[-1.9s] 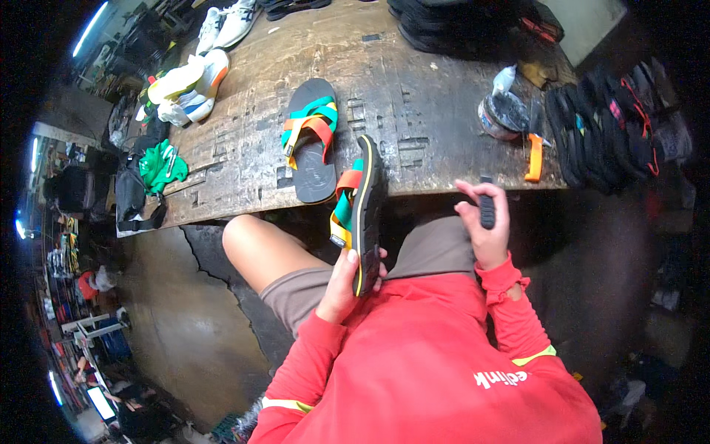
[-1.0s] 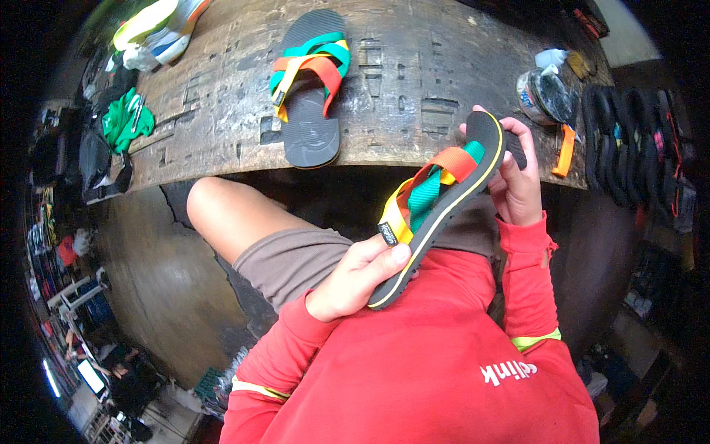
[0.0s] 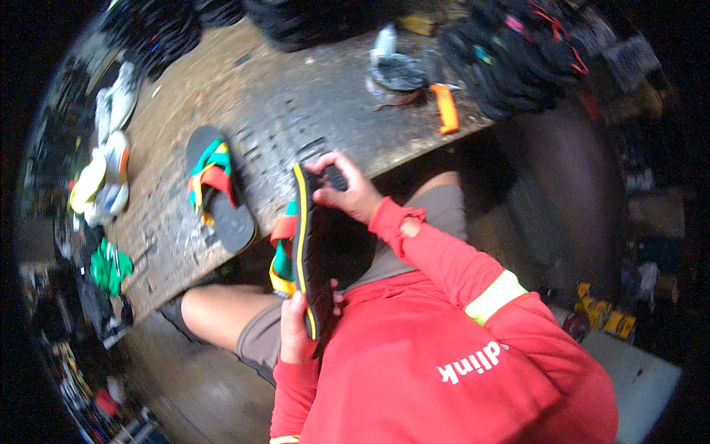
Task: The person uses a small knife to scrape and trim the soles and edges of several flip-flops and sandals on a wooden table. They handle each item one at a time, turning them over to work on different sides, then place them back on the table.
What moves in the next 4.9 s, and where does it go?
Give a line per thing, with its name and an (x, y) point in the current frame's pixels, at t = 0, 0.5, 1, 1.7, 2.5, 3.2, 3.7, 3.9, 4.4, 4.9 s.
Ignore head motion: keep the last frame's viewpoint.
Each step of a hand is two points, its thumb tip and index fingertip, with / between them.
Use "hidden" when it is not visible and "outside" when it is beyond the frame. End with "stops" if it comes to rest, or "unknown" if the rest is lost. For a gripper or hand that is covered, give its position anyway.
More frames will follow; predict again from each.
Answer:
cross-strap sandal with green, orange and yellow straps: (300, 253) (318, 253) (319, 248) (308, 246) (292, 274) (304, 268) (296, 248) (308, 239) (310, 262) (305, 257)
small knife with black wrapped handle: (334, 176) (352, 174) (342, 177) (343, 179) (319, 223) (327, 222) (348, 215) (343, 200) (368, 231) (356, 231)
left hand: (294, 290)/(329, 280) (317, 306)/(320, 266) (330, 305)/(321, 269) (312, 313)/(318, 268) (271, 297)/(258, 224) (291, 266)/(274, 203) (299, 250)/(259, 227) (302, 260)/(285, 232) (317, 279)/(288, 237) (334, 278)/(283, 226)
right hand: (313, 196)/(316, 169) (336, 209)/(335, 162) (325, 195)/(327, 163) (321, 223)/(327, 165) (329, 301)/(307, 238) (341, 306)/(313, 231) (326, 281)/(327, 216) (310, 260)/(325, 197) (325, 279)/(334, 241) (320, 282)/(325, 233)

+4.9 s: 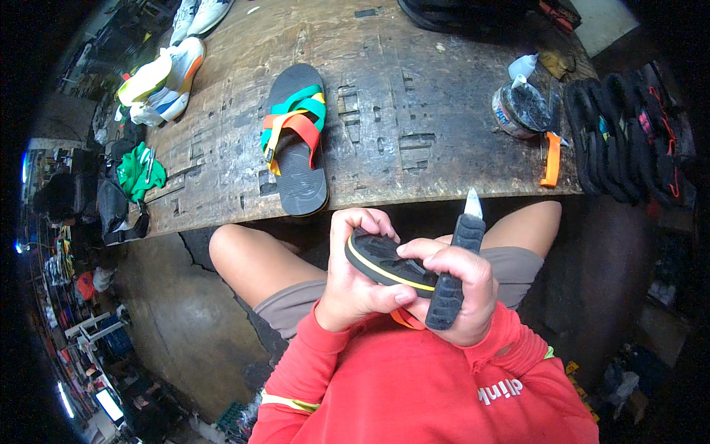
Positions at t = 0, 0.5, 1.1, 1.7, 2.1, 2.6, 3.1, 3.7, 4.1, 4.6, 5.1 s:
cross-strap sandal with green, orange and yellow straps: (390, 266) (389, 248) (424, 196) (402, 225) (370, 254) (367, 250) (371, 246) (378, 239) (381, 232) (387, 179) (417, 149)
small knife with black wrapped handle: (457, 264) (450, 237) (519, 155) (538, 218) (491, 234) (497, 231) (488, 234) (498, 232) (499, 242) (465, 259) (484, 235)
left hand: (416, 302)/(372, 218) (410, 265)/(370, 208) (388, 297)/(375, 206) (309, 254)/(284, 197) (272, 260)/(277, 229) (260, 260)/(265, 224) (284, 259)/(270, 219) (328, 249)/(278, 209) (317, 238)/(277, 193) (415, 254)/(401, 237) (347, 208)/(298, 177)
right hand: (391, 294)/(432, 258) (394, 264)/(433, 222) (501, 150)/(508, 133) (504, 237)/(527, 188) (448, 273)/(476, 227) (513, 263)/(480, 205) (437, 253)/(474, 212) (456, 244)/(485, 211) (464, 250)/(488, 219) (408, 304)/(450, 242) (438, 233)/(469, 214)

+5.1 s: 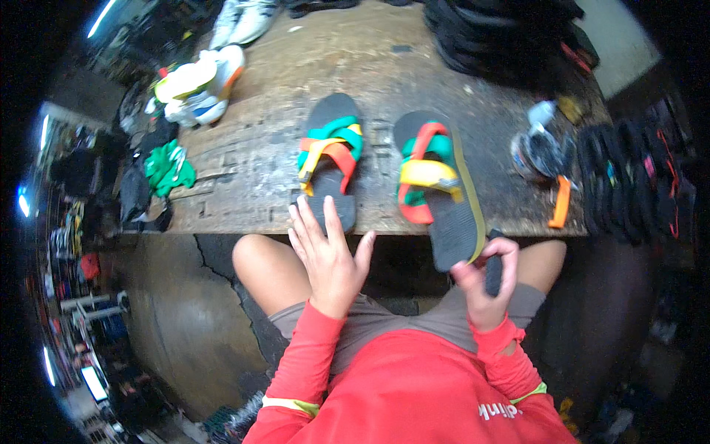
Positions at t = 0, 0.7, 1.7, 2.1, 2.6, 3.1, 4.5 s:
cross-strap sandal with green, orange and yellow straps: (440, 186) (435, 148) stops
cross-strap sandal with green, orange and yellow straps: (331, 155) (413, 242) (434, 254) (435, 247) (447, 264) (413, 262) (348, 164)
small knife with black wrapped handle: (493, 269) (507, 197) (517, 225) (519, 225) (532, 223) (512, 247) (492, 254)
left hand: (371, 234)/(330, 201) (395, 321)/(412, 292) (396, 315)/(414, 286) (412, 320)/(362, 243) (401, 324)/(394, 269) (330, 265)/(335, 239) (388, 261)/(409, 234)
right hand: (452, 264)/(481, 249) (478, 215)/(498, 171) (468, 257)/(507, 196) (483, 252)/(502, 201) (511, 236)/(520, 207) (497, 286)/(505, 226) (467, 269)/(480, 239)

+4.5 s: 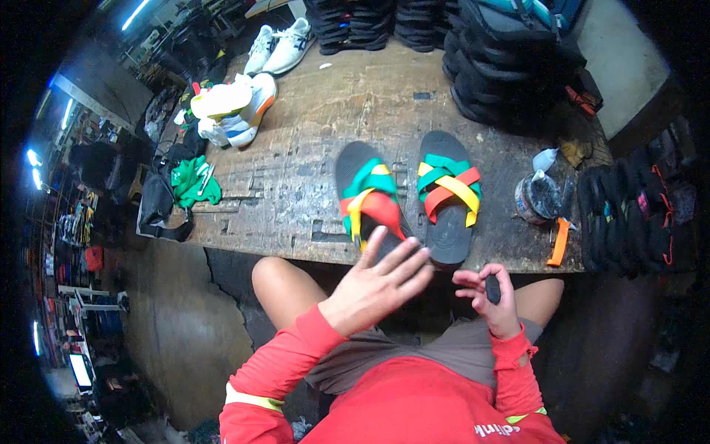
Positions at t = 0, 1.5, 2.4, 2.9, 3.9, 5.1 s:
cross-strap sandal with green, orange and yellow straps: (448, 198) (272, 196) (270, 191) (270, 196) stops
cross-strap sandal with green, orange and yellow straps: (372, 202) (238, 185) (240, 182) (240, 186) (237, 198) (237, 198)
small knife with black wrapped handle: (493, 289) (500, 240) (559, 275) (674, 218) (411, 208) (504, 244)
black flip-flop with red, yellow and green straps: hidden hidden hidden (656, 187) (408, 231) (435, 277)
black flip-flop with red, yellow and green straps: hidden hidden hidden (660, 236) (369, 206) (362, 203)
left hand: (399, 291)/(420, 268) (266, 217)/(245, 200) (273, 236)/(256, 212) (276, 242)/(253, 219) (432, 295)/(430, 270) (399, 314)/(417, 297)
right hand: (469, 301)/(483, 275) (478, 232)/(491, 231) (550, 272)/(560, 260) (668, 225)/(671, 200) (413, 219)/(408, 208) (472, 263)/(490, 232)

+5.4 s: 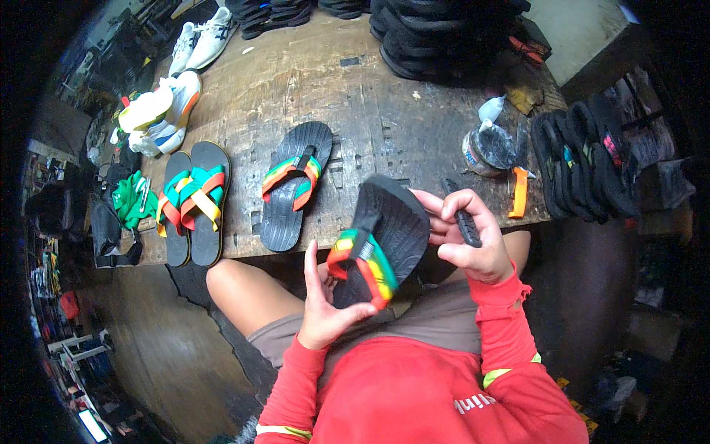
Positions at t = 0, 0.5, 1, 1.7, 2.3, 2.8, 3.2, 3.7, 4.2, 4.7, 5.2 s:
small knife with black wrapped handle: (465, 220) (478, 213) (470, 253) (457, 255) (431, 236) (445, 212) (450, 222) (438, 226) (467, 213) (447, 267) (417, 266)
black flip-flop with red, yellow and green straps: (379, 244) (399, 255) (361, 273) (384, 237) (387, 168) (378, 164) stops
black flip-flop with red, yellow and green straps: (294, 184) (294, 184) (294, 184) (294, 184) (297, 176) (367, 258) (378, 258) (371, 266) (386, 271) (351, 283) (318, 244)
left hand: (372, 307)/(313, 241) (359, 321)/(354, 268) (316, 273)/(282, 233) (397, 285)/(375, 233) (308, 221)/(268, 194) (339, 295)/(364, 294) (352, 300)/(358, 269) (379, 326)/(354, 272) (351, 324)/(349, 284) (297, 284)/(272, 243) (348, 294)/(328, 275)
right hand: (432, 255)/(446, 206) (443, 231)/(465, 196) (444, 292)/(458, 240) (419, 300)/(438, 245) (399, 233)/(420, 234) (411, 230)/(433, 198) (412, 247)/(436, 205) (413, 262)/(425, 209) (460, 242)/(449, 200) (439, 313)/(435, 271) (384, 329)/(394, 279)

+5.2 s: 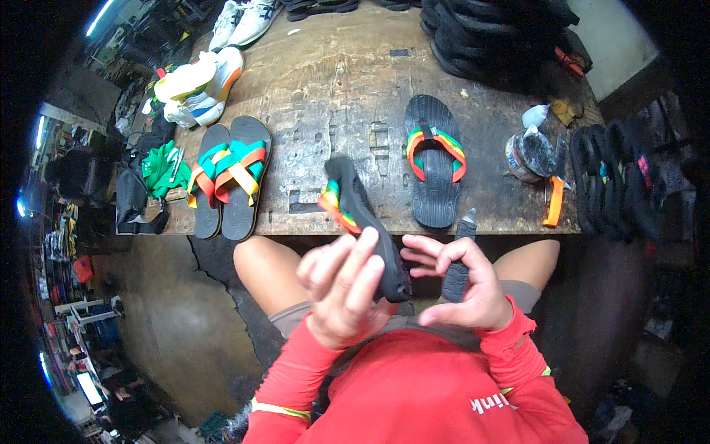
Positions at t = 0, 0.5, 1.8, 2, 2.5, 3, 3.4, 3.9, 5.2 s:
small knife with black wrapped handle: (459, 261) (459, 240) (471, 208) (468, 210) (616, 232) (655, 195) (669, 165) (427, 189) (498, 221)
black flip-flop with red, yellow and green straps: (434, 160) (434, 160) (231, 150) stops
black flip-flop with red, yellow and green straps: (364, 228) (374, 177) (213, 200) (212, 196) (213, 202) stops
black flip-flop with pink patterned straps: (645, 166) (645, 166) (645, 166) (645, 166) (645, 166) (638, 157) (590, 162) (391, 180) (429, 247)
black flip-flop with teal straps: hidden hidden hidden hidden (660, 217) (636, 205) (620, 89) (333, 175) (333, 175)
left hand: (386, 282)/(374, 260) (354, 241)/(359, 218) (223, 166)/(212, 182) (263, 180)/(227, 170) (260, 198)/(241, 181) (250, 203)/(233, 190) (324, 238)/(312, 215) (398, 244)/(377, 206) (401, 294)/(402, 240)
right hand: (419, 321)/(435, 271) (423, 247)/(441, 237) (451, 212)/(462, 200) (443, 216)/(460, 203) (601, 207)/(615, 204) (649, 184)/(657, 189) (648, 172)/(655, 161) (407, 206)/(410, 196) (458, 251)/(480, 209)

